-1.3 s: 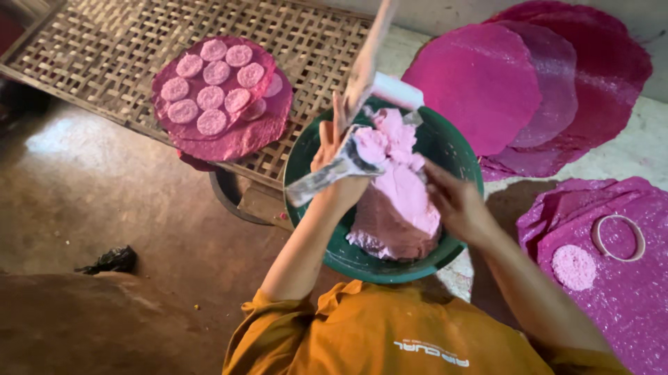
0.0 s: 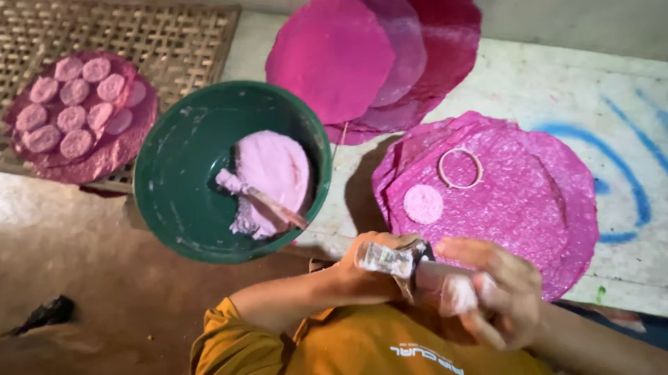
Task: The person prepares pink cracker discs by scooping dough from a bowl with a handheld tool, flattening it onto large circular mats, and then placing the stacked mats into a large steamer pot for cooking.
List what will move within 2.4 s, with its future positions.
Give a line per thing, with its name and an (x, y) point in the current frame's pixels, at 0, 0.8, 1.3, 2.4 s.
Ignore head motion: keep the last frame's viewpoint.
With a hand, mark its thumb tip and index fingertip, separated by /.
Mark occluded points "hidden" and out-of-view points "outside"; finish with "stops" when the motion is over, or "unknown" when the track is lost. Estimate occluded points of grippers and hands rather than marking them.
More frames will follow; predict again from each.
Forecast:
wooden dough press with brass barrel: (420, 271) (571, 212) (573, 205) (487, 230)
stack of glossy magenta mats: (488, 203) (471, 202) (462, 190) (469, 190)
left hand: (413, 293)/(425, 256) (409, 162)/(399, 139) (406, 231)/(387, 196) (397, 185)/(419, 166)
right hand: (454, 298)/(476, 267) (572, 303)/(528, 240) (567, 298)/(532, 222) (548, 250)/(506, 268)

